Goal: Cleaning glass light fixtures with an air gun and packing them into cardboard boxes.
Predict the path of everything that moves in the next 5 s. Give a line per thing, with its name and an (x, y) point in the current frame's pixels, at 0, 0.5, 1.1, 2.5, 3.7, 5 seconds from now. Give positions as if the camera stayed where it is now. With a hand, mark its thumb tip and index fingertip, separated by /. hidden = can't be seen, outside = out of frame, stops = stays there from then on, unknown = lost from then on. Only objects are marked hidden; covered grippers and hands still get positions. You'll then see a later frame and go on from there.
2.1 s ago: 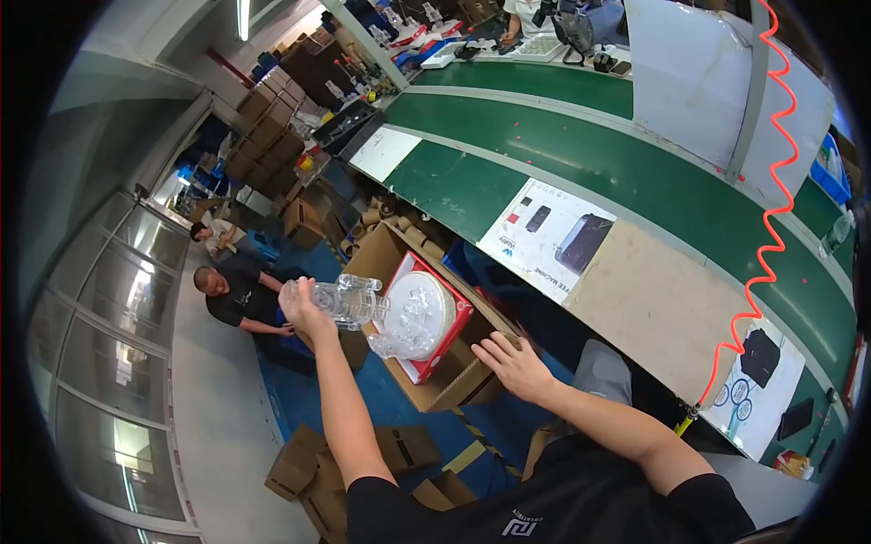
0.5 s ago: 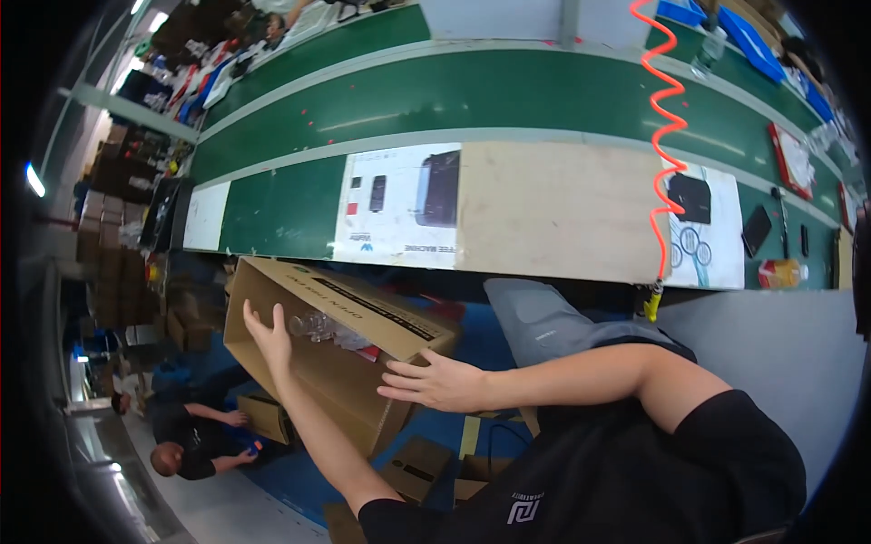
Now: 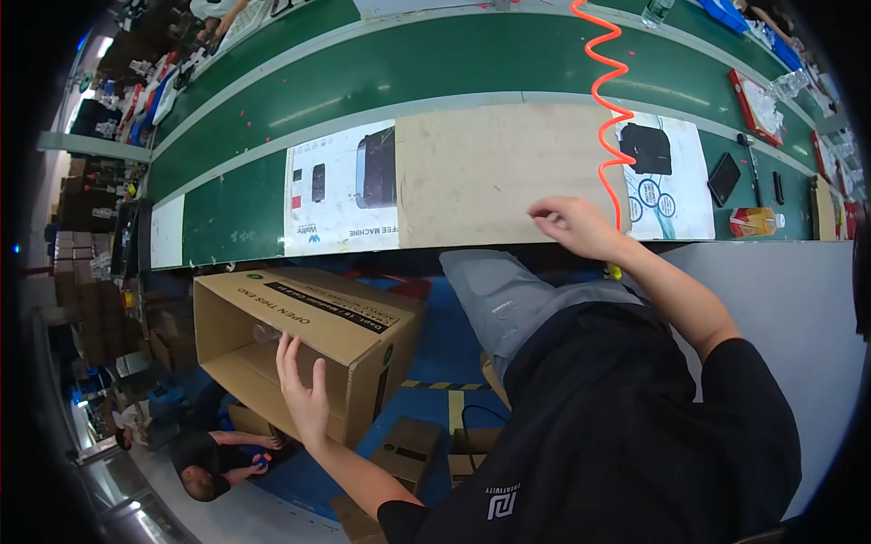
yellow air gun: (615, 271) (613, 256) (612, 262) (593, 260) (634, 250) (583, 276)
left hand: (317, 361)/(300, 338) (485, 349)/(483, 334) (500, 325)/(481, 296) (515, 297)/(492, 267) (500, 276)/(486, 252) (593, 291)/(586, 241)
right hand: (540, 221)/(539, 217) (599, 264)/(607, 253) (586, 256)/(569, 242) (564, 248)/(554, 238) (611, 231)/(605, 236) (568, 284)/(570, 253)

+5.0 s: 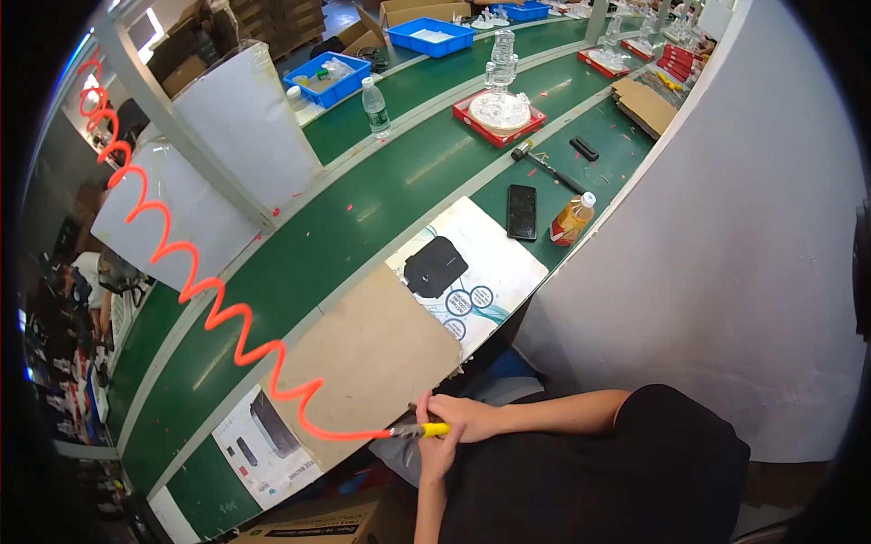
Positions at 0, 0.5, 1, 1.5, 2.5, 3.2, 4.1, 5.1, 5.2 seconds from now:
yellow air gun: (433, 430) (404, 463) (395, 483) (397, 464) (459, 405) (461, 407) (453, 396) (453, 388) (454, 387)
black smartphone: (523, 212) (522, 207) (513, 217) (485, 350) (525, 370) (519, 374) (516, 381) stops
left hand: (460, 423)/(428, 393) (398, 451)/(395, 443) (385, 467)/(386, 461) (386, 447)/(387, 444) (456, 389)/(460, 389) (460, 390)/(464, 393) (447, 379)/(450, 380) stops
right hand: (435, 435)/(419, 414) (502, 228)/(527, 213) (500, 238)/(531, 219) (509, 340)/(501, 348) (535, 343)/(510, 369) (529, 350)/(505, 375) (517, 356)/(494, 381) (514, 357)/(491, 386) (515, 356)/(489, 385)

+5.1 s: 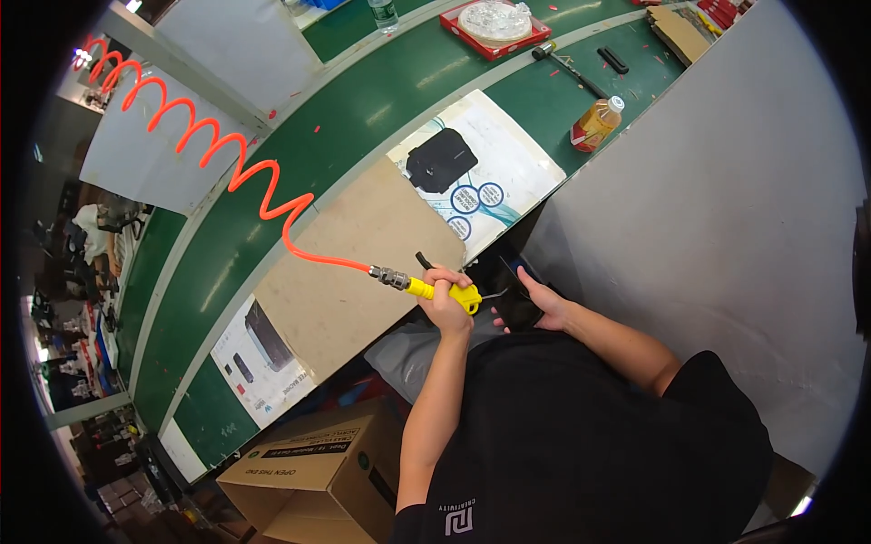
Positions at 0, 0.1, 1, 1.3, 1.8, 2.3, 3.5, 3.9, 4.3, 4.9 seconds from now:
yellow air gun: (452, 294) (452, 293) (443, 291) (435, 283) (421, 291) (418, 298) (365, 317) (327, 314) (329, 287) (275, 208)
black smartphone: (514, 295) (515, 294) (518, 292) (514, 294) (516, 294) (514, 295) (512, 278) (480, 287) (473, 284) (423, 328)
left hand: (447, 277)/(450, 279) (446, 277)/(452, 280) (433, 273)/(438, 276) (429, 268)/(432, 269) (414, 275)/(416, 277) (411, 284)/(413, 285) (359, 296)/(357, 288) (324, 305)/(315, 303) (341, 292)/(313, 280) (391, 350)/(413, 330)
right hand: (521, 266)/(494, 296) (523, 264)/(492, 295) (527, 268)/(498, 291) (521, 271)/(496, 296) (520, 271)/(496, 296) (518, 272)/(494, 298) (533, 252)/(493, 269) (510, 255)/(454, 276) (495, 264)/(452, 275) (433, 301)/(406, 327)

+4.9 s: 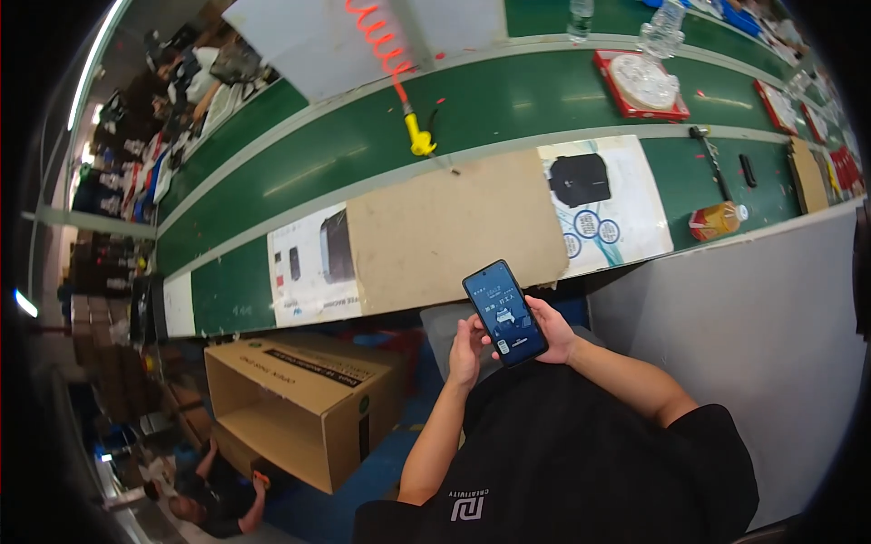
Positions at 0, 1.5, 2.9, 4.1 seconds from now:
black smartphone: (505, 314) (461, 409) hidden hidden
left hand: (460, 318)/(488, 311) (471, 423)/(461, 391) (435, 366)/(431, 362) (455, 341)/(459, 339)
right hand: (527, 295)/(490, 305) (475, 325)/(470, 311) (467, 293)/(471, 292) (476, 242)/(476, 248)

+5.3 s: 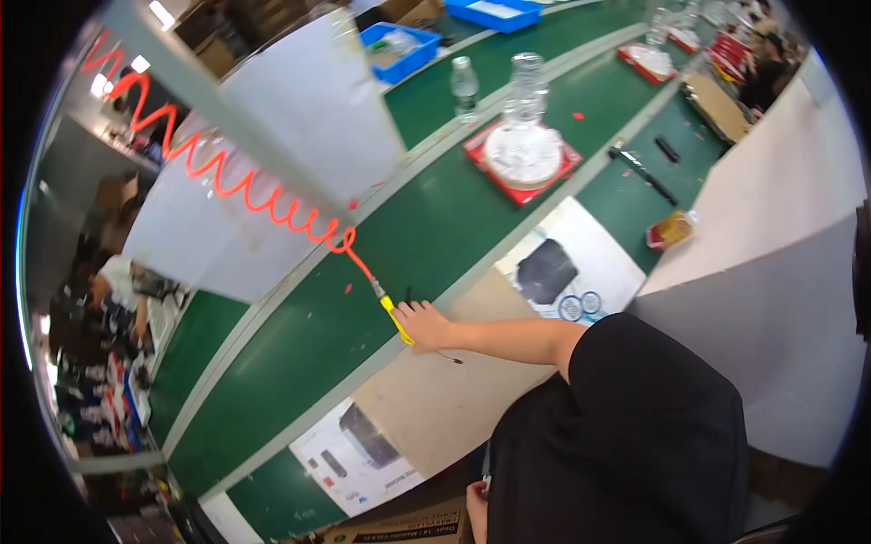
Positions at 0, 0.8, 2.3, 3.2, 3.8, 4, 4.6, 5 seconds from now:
yellow air gun: (400, 322) (612, 272) (649, 258) (631, 291) (599, 327) (576, 320) (525, 353) (495, 387)
cream oval case: hidden (462, 430) (475, 428) (488, 402) (540, 319) (544, 314) (644, 203) (641, 203)
left hand: (496, 485)/(486, 484) (466, 435)/(451, 430) (476, 430)/(465, 423) (481, 415)/(476, 407) (521, 336)/(510, 318) (535, 341)/(527, 313) (477, 374)/(459, 347) (445, 397)/(436, 382)
right hand: (421, 339)/(401, 308) (592, 275)/(591, 243) (618, 249)/(622, 239) (578, 295)/(585, 267) (542, 355)/(530, 305) (533, 347)/(525, 303) (624, 212)/(653, 206) (550, 282)/(554, 276)

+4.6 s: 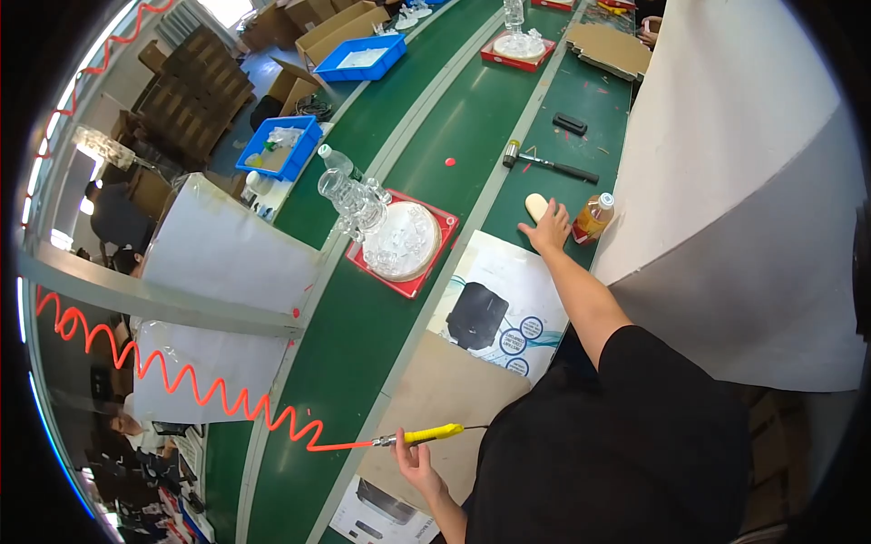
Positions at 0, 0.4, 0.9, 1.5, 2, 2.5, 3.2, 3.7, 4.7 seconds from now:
yellow air gun: (433, 434) (428, 465) (436, 508) (420, 516) (415, 494) (447, 485) (445, 478) stops
glass light fixture on red base: (391, 233) (391, 233) (371, 267) (381, 452) (398, 529) (430, 444) (430, 437) stops
left hand: (426, 445)/(401, 430) (411, 470)/(399, 461) (420, 500)/(412, 497) (418, 509)/(404, 501) (415, 481)/(391, 474) (421, 460)/(394, 456) (428, 448)/(399, 444) stops
right hand: (525, 223)/(553, 201) (468, 335)/(471, 327) (358, 202)/(342, 165) (381, 350)/(362, 315) (384, 463)/(361, 425) (504, 389)/(502, 382) (493, 423)/(489, 419) (505, 419)/(503, 416) (533, 395)/(527, 382)

